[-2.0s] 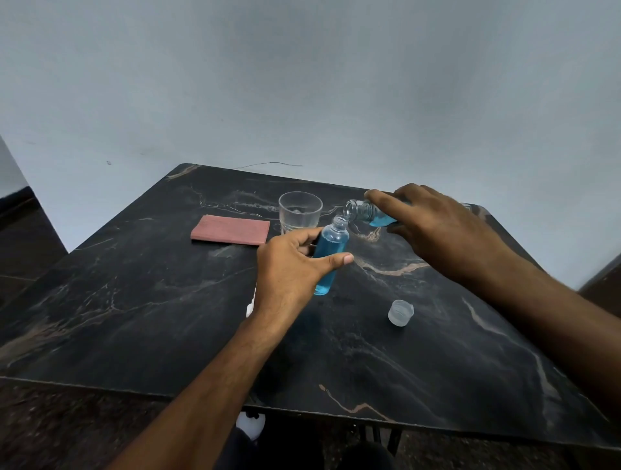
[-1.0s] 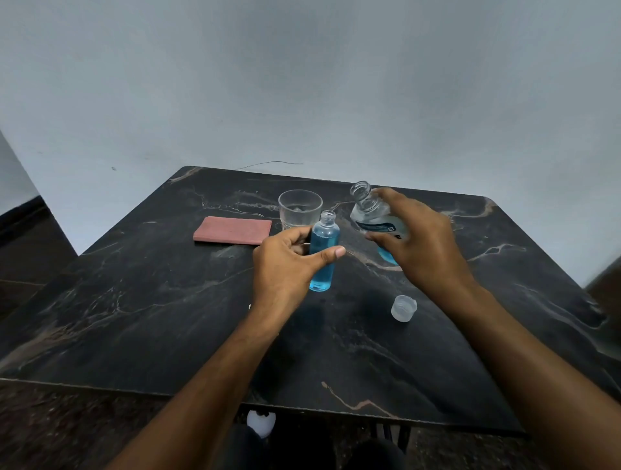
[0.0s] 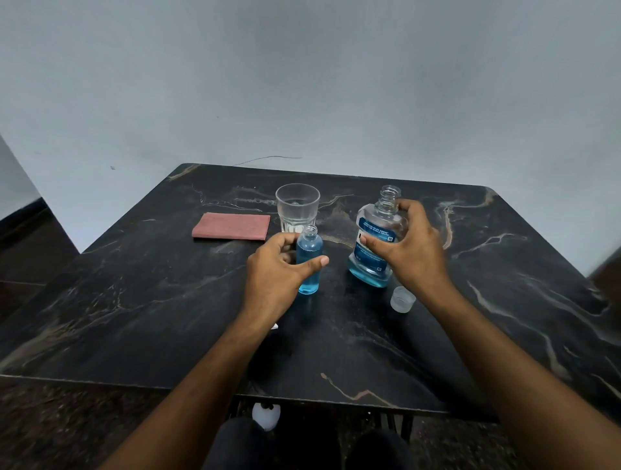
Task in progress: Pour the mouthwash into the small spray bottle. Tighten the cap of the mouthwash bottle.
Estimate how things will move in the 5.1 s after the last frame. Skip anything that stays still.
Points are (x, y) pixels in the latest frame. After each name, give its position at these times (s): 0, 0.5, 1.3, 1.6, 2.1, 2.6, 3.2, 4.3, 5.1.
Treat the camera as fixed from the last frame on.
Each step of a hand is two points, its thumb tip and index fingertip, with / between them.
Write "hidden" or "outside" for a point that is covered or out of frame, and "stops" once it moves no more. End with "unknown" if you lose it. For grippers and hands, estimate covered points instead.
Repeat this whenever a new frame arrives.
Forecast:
translucent bottle cap: (403, 299) (403, 299) (403, 299) (403, 299) (401, 300) (422, 264) (414, 185) (389, 194) (388, 194)
left hand: (326, 261)/(306, 237) (323, 265)/(308, 242) (274, 245)/(263, 228) (243, 257)/(239, 243) (365, 298)/(362, 265) (410, 257)/(340, 202) (404, 243)/(353, 206) stops
right hand: (362, 236)/(389, 200) (364, 244)/(388, 203) (412, 203)/(429, 172) (304, 261)/(296, 257) (390, 295)/(430, 283) (417, 273)/(416, 266) (410, 194)/(407, 163) (377, 203)/(376, 176) (376, 202)/(385, 190)

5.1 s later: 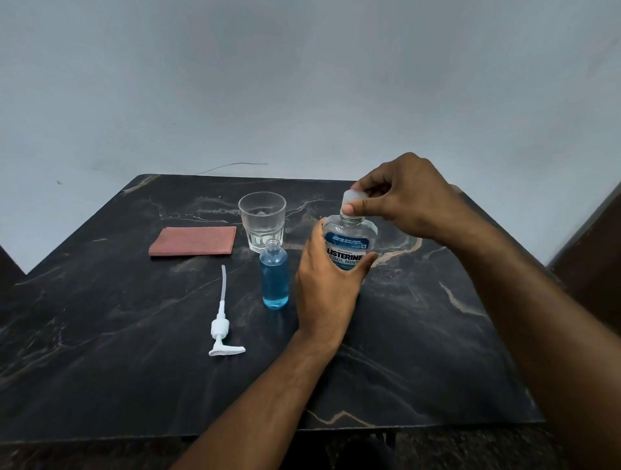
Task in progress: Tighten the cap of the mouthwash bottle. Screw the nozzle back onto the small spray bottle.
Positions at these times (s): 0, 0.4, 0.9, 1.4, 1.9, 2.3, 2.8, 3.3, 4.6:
Listerine mouthwash bottle: (345, 253) (349, 254) (349, 255) (344, 258) (306, 282) stops
white pump nozzle: (219, 328) (219, 328) (219, 328) (219, 328) (219, 328) (219, 328) (221, 334) (215, 332) (286, 191)
left hand: (376, 251)/(321, 215) (380, 250)/(327, 216) (377, 250)/(327, 218) (365, 262)/(308, 221) (288, 292)/(273, 267) (159, 309)/(174, 281) (179, 299)/(189, 280) (178, 300)/(189, 279) (294, 273)/(272, 243)
right hand: (341, 210)/(350, 196) (336, 207)/(357, 209) (339, 202)/(347, 201) (338, 216)/(352, 176) (283, 229)/(274, 221) (234, 324)/(195, 328) (227, 333)/(213, 334) (223, 332)/(212, 328) (279, 183)/(290, 191)

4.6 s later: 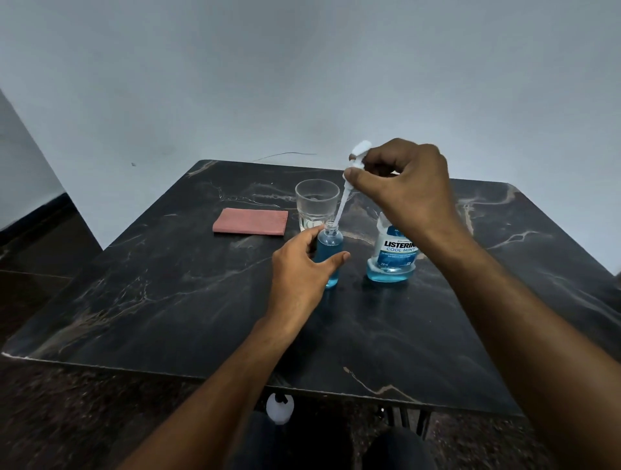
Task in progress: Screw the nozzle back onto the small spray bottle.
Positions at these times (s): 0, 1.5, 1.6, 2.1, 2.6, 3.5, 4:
white pump nozzle: (352, 175) (332, 222) stops
left hand: (347, 255)/(327, 226) (347, 253)/(334, 233) (347, 253)/(334, 233) (339, 255)/(333, 238) (342, 253)/(333, 236) (341, 253)/(334, 241) (337, 256)/(331, 243)
right hand: (348, 168)/(356, 175) (318, 229)/(335, 212) (324, 230)/(329, 225) (325, 229)/(332, 213) (327, 231)/(332, 214) (322, 223)/(329, 217) (310, 230)/(335, 216)

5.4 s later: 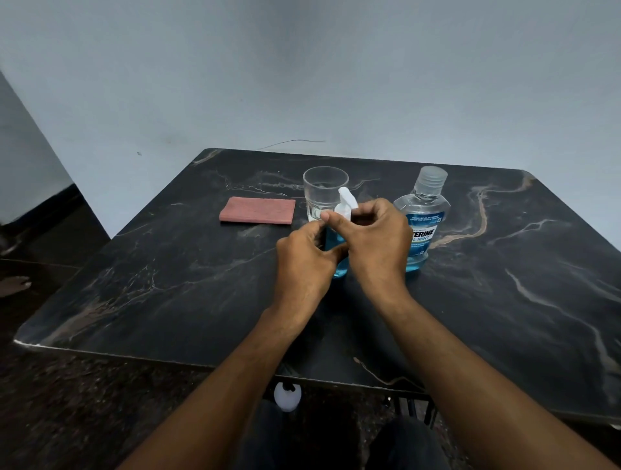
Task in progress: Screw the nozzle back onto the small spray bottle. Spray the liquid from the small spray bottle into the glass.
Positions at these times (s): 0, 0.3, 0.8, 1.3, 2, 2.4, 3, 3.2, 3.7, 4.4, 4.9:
Listerine mouthwash bottle: (421, 232) (421, 232) (421, 232) (421, 232) (429, 205) (414, 190) stops
translucent bottle cap: (431, 180) (431, 180) (431, 180) (431, 180) (438, 155) (421, 147) stops
small clear spray bottle: (337, 244) (337, 244) (335, 245) (340, 243) (340, 243) (340, 243) (340, 243) (340, 243) (338, 245) (354, 246) (385, 249)
white pump nozzle: (343, 210) (342, 211) (340, 211) (341, 213) (341, 213) (341, 213) (341, 213) (341, 213) (340, 212) (355, 208) (395, 200)
left hand: (348, 241)/(339, 225) (349, 243)/(342, 228) (348, 244)/(343, 229) (349, 250)/(319, 214) (407, 252)/(404, 224) (411, 248)/(411, 221) (347, 271)/(370, 256) (303, 252)/(321, 248) (324, 216)/(283, 182) (347, 206)/(310, 178) (351, 211)/(317, 182)
right hand: (324, 208)/(345, 211) (331, 213)/(335, 202) (325, 213)/(336, 200) (424, 205)/(453, 179) (414, 200)/(431, 175) (404, 181)/(420, 164) (429, 186)/(447, 145) (400, 211)/(405, 181) (327, 253)/(331, 208) (340, 245)/(354, 216) (374, 223)/(384, 211)

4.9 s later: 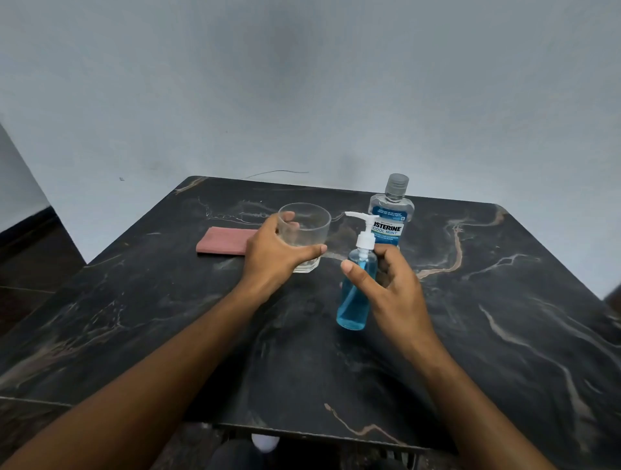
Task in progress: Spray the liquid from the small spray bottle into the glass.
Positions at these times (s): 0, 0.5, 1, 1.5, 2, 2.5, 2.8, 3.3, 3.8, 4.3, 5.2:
small clear spray bottle: (356, 290) (373, 325) (366, 319) (368, 322) (368, 327) (369, 326) (367, 326) (365, 329) (365, 325) (367, 317) (358, 311)
white pump nozzle: (366, 240) (358, 270) (345, 276) (346, 269) (345, 274) (346, 273) (344, 272) (345, 275) (343, 273) (349, 264) (368, 260)
clear drinking glass: (304, 236) (292, 289) (292, 295) (292, 290) (293, 291) (292, 292) (294, 290) (294, 290) (293, 291) (289, 288) (291, 250)
left hand: (327, 247)/(294, 216) (312, 314)/(287, 264) (313, 324)/(289, 265) (310, 320)/(288, 263) (313, 323)/(290, 263) (312, 321)/(291, 264) (310, 318)/(289, 263) (314, 320)/(291, 263) (314, 319)/(291, 263) (312, 313)/(288, 261) (312, 262)/(285, 230)
right hand: (346, 263)/(357, 250) (349, 302)/(353, 231) (326, 301)/(327, 246) (331, 294)/(332, 242) (327, 302)/(328, 239) (331, 300)/(333, 240) (332, 299)/(332, 249) (329, 299)/(331, 250) (328, 300)/(327, 244) (334, 291)/(345, 221) (343, 281)/(353, 235)

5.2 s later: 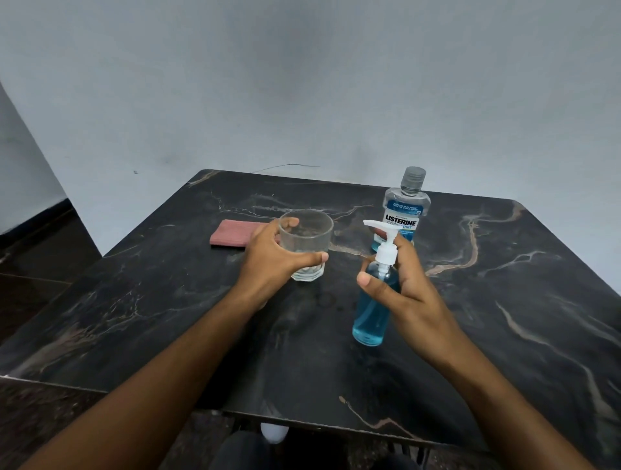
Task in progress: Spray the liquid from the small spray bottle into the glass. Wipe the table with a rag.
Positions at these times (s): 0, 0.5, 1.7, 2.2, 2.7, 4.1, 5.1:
small clear spray bottle: (375, 304) (372, 305) (354, 226) stops
white pump nozzle: (386, 253) (381, 256) (360, 196) stops
clear drinking glass: (306, 243) (312, 223) stops
folded pink rag: (238, 233) (238, 233) (238, 233) (238, 233) (238, 234) (301, 293) (400, 322)
left hand: (326, 256)/(299, 224) (332, 235)/(302, 206) (273, 244)/(268, 217) (258, 245)/(253, 224) (220, 293)/(219, 266) (285, 278)/(281, 253) (299, 305)/(299, 278)
right hand: (359, 275)/(370, 228) (359, 282)/(366, 234) (344, 213)/(357, 188) (348, 219)/(372, 182) (245, 255)/(241, 219) (283, 315)/(266, 304) (389, 323)/(378, 297)

